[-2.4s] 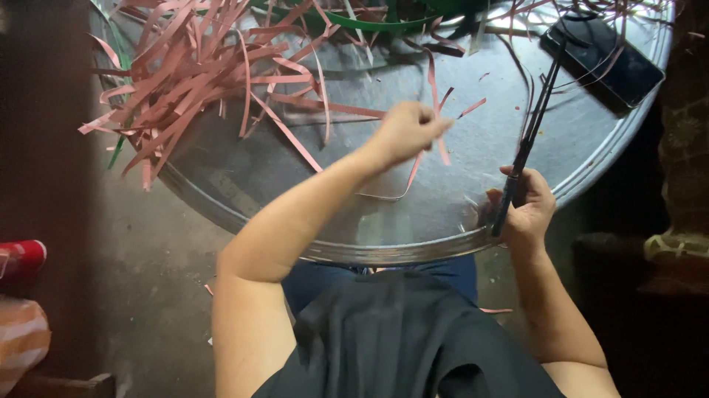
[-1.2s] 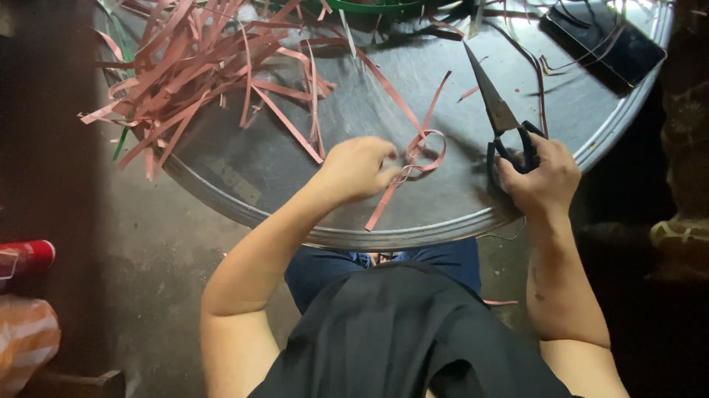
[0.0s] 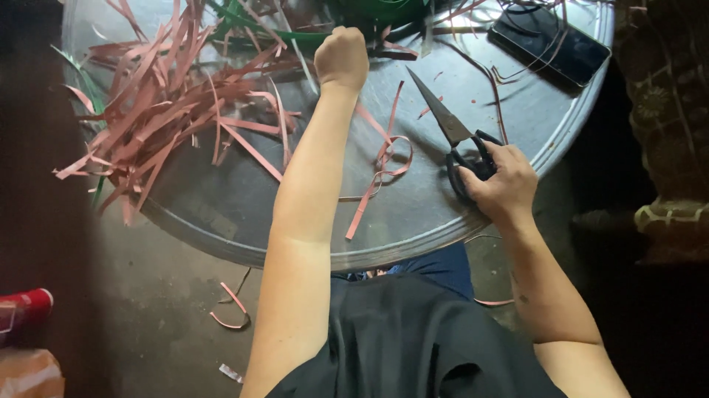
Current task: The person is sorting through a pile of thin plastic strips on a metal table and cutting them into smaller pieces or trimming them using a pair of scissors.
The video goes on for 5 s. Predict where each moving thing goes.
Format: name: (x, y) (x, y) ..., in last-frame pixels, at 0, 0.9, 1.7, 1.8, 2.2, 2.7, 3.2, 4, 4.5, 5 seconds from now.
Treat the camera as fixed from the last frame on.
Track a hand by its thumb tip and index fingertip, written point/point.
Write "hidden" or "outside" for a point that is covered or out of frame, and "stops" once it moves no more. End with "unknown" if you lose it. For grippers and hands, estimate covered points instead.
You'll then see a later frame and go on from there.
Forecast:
black-handled scissors: (460, 137) (464, 134) (449, 126) (426, 129) stops
long pink plastic strip: hidden hidden hidden hidden hidden (352, 51) (127, 118) (393, 64) (394, 91) (296, 62)
left hand: (350, 46)/(352, 46) (352, 75)/(358, 69) (364, 69)/(359, 85) (363, 70)/(361, 83) (355, 67)/(355, 78) (353, 49)/(338, 77) (112, 142)/(130, 177) (306, 117)/(307, 118) (311, 122)/(313, 123) (249, 100)/(248, 75)
right hand: (462, 168)/(481, 142) (461, 163)/(482, 138) (454, 149)/(477, 126) (432, 130)/(455, 99) (360, 54)/(342, 7) (360, 47)/(349, 13) (371, 56)/(350, 16) (450, 13)/(423, 7) (473, 37)/(449, 3) (327, 148)/(314, 164)

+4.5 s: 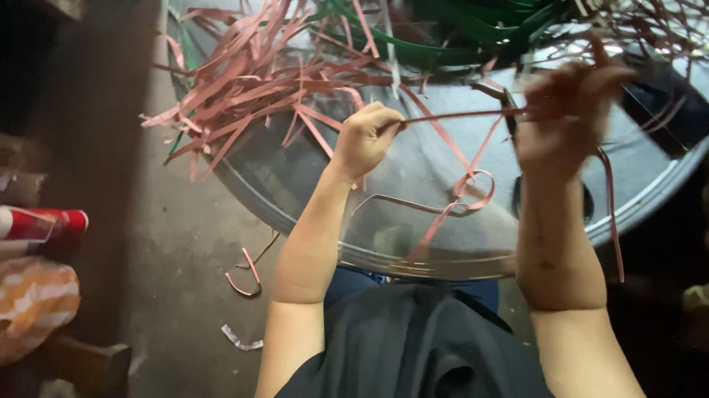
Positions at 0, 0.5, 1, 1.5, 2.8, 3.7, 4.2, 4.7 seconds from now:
black-handled scissors: (517, 166) (517, 166) (517, 166) (517, 166) (517, 166) (545, 165) (551, 235) (478, 250)
long pink plastic strip: (498, 112) (411, 63) (361, 110) (445, 54) (460, 71) (388, 65) (360, 68) (392, 65)
left hand: (397, 122)/(400, 123) (348, 88)/(349, 63) (309, 81)/(319, 68) (344, 83)/(356, 69) (468, 137)/(468, 136) (401, 92)/(401, 76) (373, 83)/(361, 57) (414, 112)/(401, 85)
right hand: (611, 78)/(589, 37) (417, 152)/(395, 164) (444, 117)/(426, 123) (461, 96)/(458, 93) (450, 84)/(452, 63) (559, 211)/(576, 174) (521, 276)/(521, 257) (501, 318)/(465, 268)

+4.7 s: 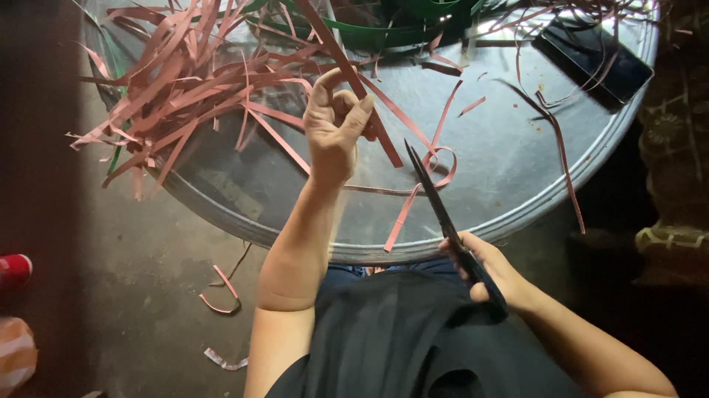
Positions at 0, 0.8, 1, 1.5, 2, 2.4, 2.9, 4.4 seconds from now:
long pink plastic strip: (337, 53) (358, 54) (350, 54) (349, 52) (349, 54) (346, 55) (349, 54) (358, 54)
left hand: (367, 100)/(348, 73) (394, 114)/(376, 93) (392, 113)/(373, 94) (392, 113)/(371, 96) (394, 116)/(375, 101) (395, 118)/(376, 102) (395, 120)/(378, 103) (402, 120)/(385, 103)
right hand: (480, 293)/(440, 250) (475, 296)/(448, 244) (475, 293)/(445, 241) (471, 292)/(442, 239) (477, 296)/(443, 234) (480, 302)/(442, 234) (484, 298)/(443, 233) (453, 272)/(450, 249)

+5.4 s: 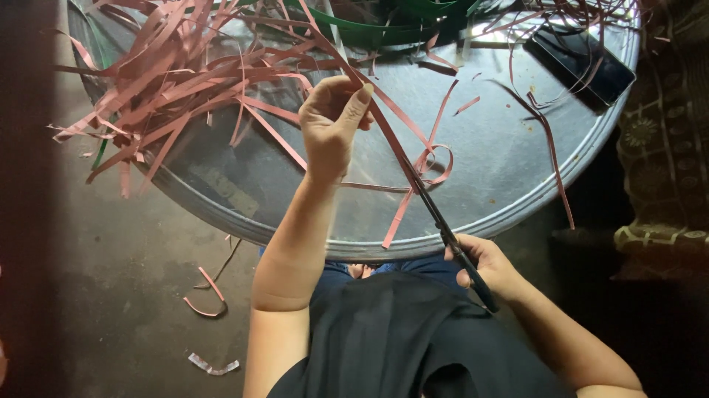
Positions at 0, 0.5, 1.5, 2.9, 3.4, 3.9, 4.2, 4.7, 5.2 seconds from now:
black-handled scissors: (444, 230) (450, 223) (447, 227) (443, 213) (442, 215) (440, 216) (439, 216) (446, 236) (452, 231)
long pink plastic strip: (338, 61) (339, 59) (347, 56) (352, 58) (346, 57) (346, 58) (345, 59) (327, 78) (378, 102)
left hand: (368, 89)/(363, 85) (391, 107)/(383, 108) (392, 108)/(381, 113) (400, 113)/(388, 116) (394, 112)/(381, 115) (392, 108)/(379, 114) (390, 109)/(380, 113) (356, 91)/(363, 95) (401, 113)/(390, 127)
right hand: (454, 281)/(445, 255) (481, 288)/(444, 251) (457, 277)/(446, 248) (460, 256)/(443, 231) (451, 254)/(442, 233) (441, 251)/(438, 233) (438, 252)/(438, 235) (458, 283)/(448, 259) (481, 286)/(442, 260)

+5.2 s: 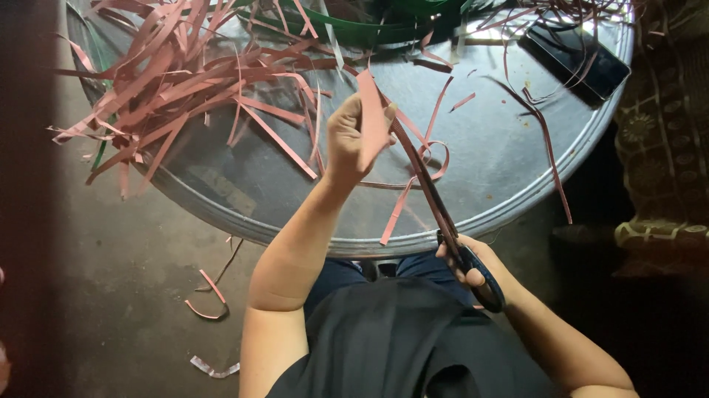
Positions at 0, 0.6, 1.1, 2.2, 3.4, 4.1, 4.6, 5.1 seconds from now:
black-handled scissors: (448, 227) (448, 225) (446, 227) (440, 216) (437, 215) (445, 228) (451, 224) (445, 218)
long pink plastic strip: (371, 99) (371, 83) (376, 86) (373, 93) (370, 90) (358, 91) (376, 96) (371, 101)
left hand: (394, 110)/(383, 124) (393, 107)/(390, 116) (395, 109)/(391, 118) (395, 112)/(389, 125) (392, 111)/(385, 125) (373, 98)/(374, 110) (393, 108)/(390, 123) (392, 117)/(390, 126)
right hand: (476, 280)/(438, 257) (466, 280)/(444, 257) (456, 271)/(444, 252) (465, 273)/(434, 241) (443, 249)/(438, 239) (449, 263)/(445, 251) (467, 277)/(445, 253) (471, 276)/(437, 239)

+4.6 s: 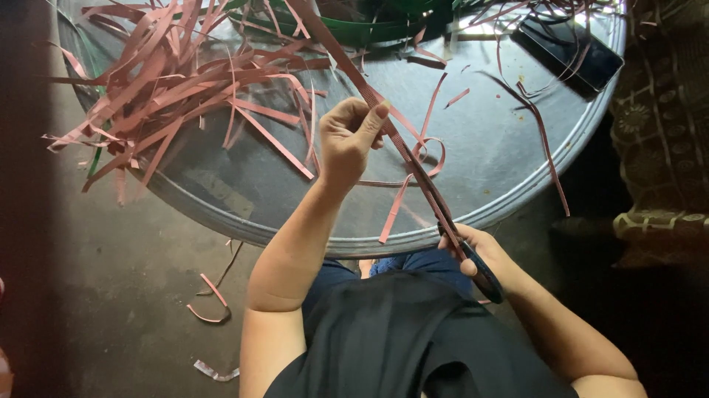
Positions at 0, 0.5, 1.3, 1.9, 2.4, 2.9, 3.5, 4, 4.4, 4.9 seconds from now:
black-handled scissors: (448, 221) (441, 215) (438, 213) (439, 213) (438, 212) (433, 211) (430, 213) (433, 208) (434, 211) (426, 202)
long pink plastic strip: (368, 95) (363, 101) (359, 97) (364, 100) (366, 102) (364, 100) (357, 98) (357, 99) (352, 109) (351, 110)
left hand: (385, 107)/(383, 122) (385, 116)/(383, 125) (379, 110)/(377, 125) (384, 113)/(381, 128) (386, 118)/(383, 132) (384, 112)/(382, 129) (377, 109)/(375, 129) (378, 107)/(374, 124) (349, 94)/(351, 106) (343, 89)/(343, 102)
right hand: (465, 273)/(442, 250) (468, 272)/(434, 236) (453, 261)/(432, 228) (449, 260)/(439, 236) (455, 270)/(433, 232) (440, 255)/(431, 234) (432, 252)/(421, 224) (435, 246)/(431, 228) (438, 250)/(436, 231) (440, 240)/(422, 215)

